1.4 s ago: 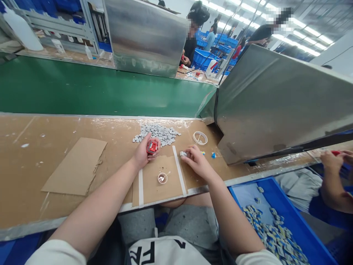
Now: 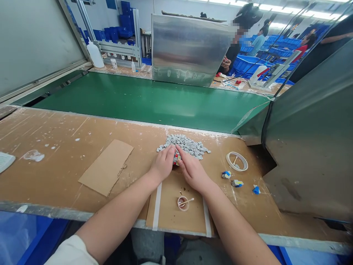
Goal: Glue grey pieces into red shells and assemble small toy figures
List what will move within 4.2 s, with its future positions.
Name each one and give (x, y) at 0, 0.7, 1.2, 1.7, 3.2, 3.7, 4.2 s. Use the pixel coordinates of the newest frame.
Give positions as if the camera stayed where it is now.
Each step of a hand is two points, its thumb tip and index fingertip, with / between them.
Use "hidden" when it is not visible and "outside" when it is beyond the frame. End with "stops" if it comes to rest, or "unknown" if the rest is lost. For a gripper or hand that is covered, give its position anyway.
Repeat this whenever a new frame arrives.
red toy shell: (176, 159) (173, 158) (173, 161) (176, 171) (178, 181) (175, 173) (177, 173)
blue and yellow toy head: (179, 157) (184, 157) (182, 155) (186, 162) (185, 172) (182, 165) (183, 166)
left hand: (172, 147)/(176, 154) (179, 152)/(183, 153) (176, 152)/(176, 152) (185, 178)/(182, 165) (191, 188)/(180, 176) (190, 176)/(178, 172) (190, 176)/(177, 172)
right hand: (178, 162)/(174, 145) (183, 157)/(190, 158) (174, 167)/(186, 163) (180, 177)/(191, 174) (179, 187)/(196, 182) (170, 180)/(189, 175) (177, 179)/(193, 176)

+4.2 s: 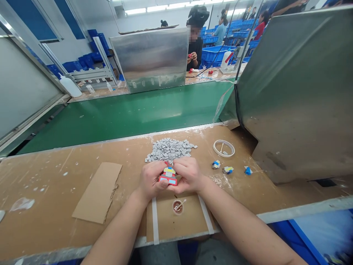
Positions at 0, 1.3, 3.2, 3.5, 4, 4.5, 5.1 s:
red toy shell: (168, 179) (168, 179) (188, 121) stops
blue and yellow toy head: (169, 171) (169, 171) (190, 117) stops
red toy shell: hidden hidden (172, 162) (173, 164) (176, 172) (170, 167) (171, 173)
left hand: (169, 181)/(163, 180) (169, 185)/(165, 178) (178, 163)/(170, 160) (182, 170)/(178, 163) (187, 182)/(180, 172) (182, 173)/(178, 168) (173, 156)/(176, 169)
right hand: (162, 187)/(179, 179) (163, 187)/(177, 177) (179, 113)/(181, 119) (189, 189)/(203, 199) (176, 200)/(192, 209) (185, 195)/(197, 205) (184, 196)/(199, 207)

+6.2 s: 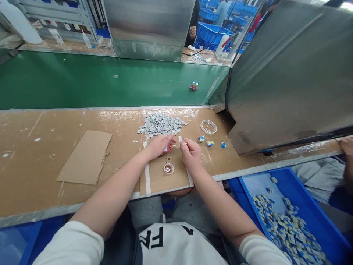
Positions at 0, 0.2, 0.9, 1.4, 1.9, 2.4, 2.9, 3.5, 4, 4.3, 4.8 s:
red toy shell: (168, 148) (168, 148) (161, 139) (158, 136) (160, 139) (158, 136) (157, 135) (155, 134) (155, 133) (156, 135) (158, 136)
glue swab stick: (176, 145) (177, 145) (170, 166) stops
small grey plastic piece: hidden hidden hidden (172, 130) (169, 129) (169, 127) (162, 134) (165, 130) (165, 131) (162, 133) (162, 133)
left hand: (175, 134)/(176, 144) (175, 134)/(176, 144) (159, 127)/(166, 132) (156, 125)/(162, 130) (161, 127)/(165, 136) (158, 125)/(163, 133) (156, 124)/(159, 130) (156, 127)/(155, 129) (155, 124)/(155, 128) (156, 124)/(156, 129) (157, 125)/(158, 131)
right hand: (181, 141)/(186, 152) (184, 142)/(188, 153) (178, 137)/(177, 138) (170, 131)/(173, 133) (168, 129)/(171, 128) (169, 127)/(169, 127) (161, 136)/(160, 135) (165, 130)/(165, 131) (165, 130)/(165, 131) (163, 133)/(163, 135) (162, 134)/(162, 135)

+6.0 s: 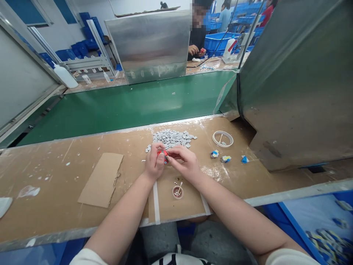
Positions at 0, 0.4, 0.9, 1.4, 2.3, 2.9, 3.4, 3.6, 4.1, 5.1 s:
red toy shell: (163, 155) (162, 158) (162, 158) (163, 159) (171, 157) (166, 148) (164, 159) (164, 158) (168, 160) (168, 160)
glue swab stick: (179, 188) (179, 188) (179, 188) (179, 188) (179, 188) (179, 188) (180, 189) (180, 188) (182, 192) (174, 160)
left hand: (162, 154)/(164, 150) (163, 158)/(164, 152) (162, 158)/(164, 153) (161, 157)/(164, 151) (176, 167)/(177, 150) (166, 149)/(168, 144) (167, 150)/(167, 150) (167, 149)/(171, 154) (171, 149)/(176, 156) (171, 148)/(172, 156)
right hand: (169, 158)/(165, 155) (168, 162)/(167, 162) (168, 162)/(168, 162) (168, 161)/(167, 158) (175, 162)/(167, 148) (185, 163)/(189, 168) (179, 183)/(191, 191) (178, 184)/(191, 190) (186, 187)/(196, 193) (178, 160)/(182, 168)

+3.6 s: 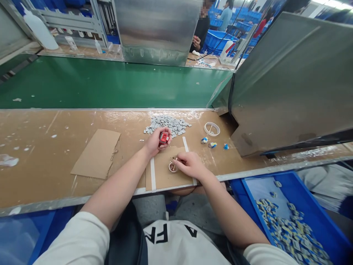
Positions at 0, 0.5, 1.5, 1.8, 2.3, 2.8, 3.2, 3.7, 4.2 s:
glue swab stick: (175, 163) (178, 166) (174, 138) (176, 140) (174, 141) (178, 163) (177, 164) (178, 144) (174, 141)
right hand: (173, 161)/(184, 166) (180, 163)/(188, 167) (177, 139)/(179, 147) (176, 141)/(183, 149) (176, 141)/(185, 148) (178, 161)/(190, 164) (177, 163)/(187, 166) (183, 142)/(189, 152) (177, 139)/(181, 150)

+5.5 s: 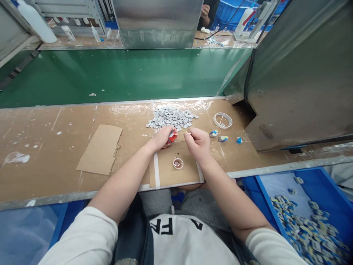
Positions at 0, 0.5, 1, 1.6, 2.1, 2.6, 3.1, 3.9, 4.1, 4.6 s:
red toy shell: (173, 136) (172, 136) (167, 132) (166, 132) (166, 132) (166, 125) (162, 124) (166, 127) (166, 128) (170, 126)
blue and yellow toy head: (213, 134) (213, 134) (213, 134) (214, 132) (216, 132) (179, 110) (176, 121) (172, 126) (170, 126) (174, 120)
glue swab stick: (181, 134) (179, 137) (181, 160) stops
left hand: (175, 130)/(175, 134) (174, 130)/(176, 135) (171, 128)/(173, 133) (170, 126)/(172, 132) (169, 127)/(171, 132) (164, 114)/(167, 120) (162, 111)/(165, 121) (162, 118)/(165, 126) (162, 119)/(166, 127) (172, 122)/(175, 118)
right hand: (186, 133)/(196, 143) (184, 137)/(194, 145) (183, 155)/(194, 163) (209, 134)/(212, 130) (213, 135)/(212, 131) (182, 112)/(178, 106) (174, 128)/(172, 118) (169, 131)/(165, 121) (169, 131)/(165, 120) (177, 123)/(170, 111)

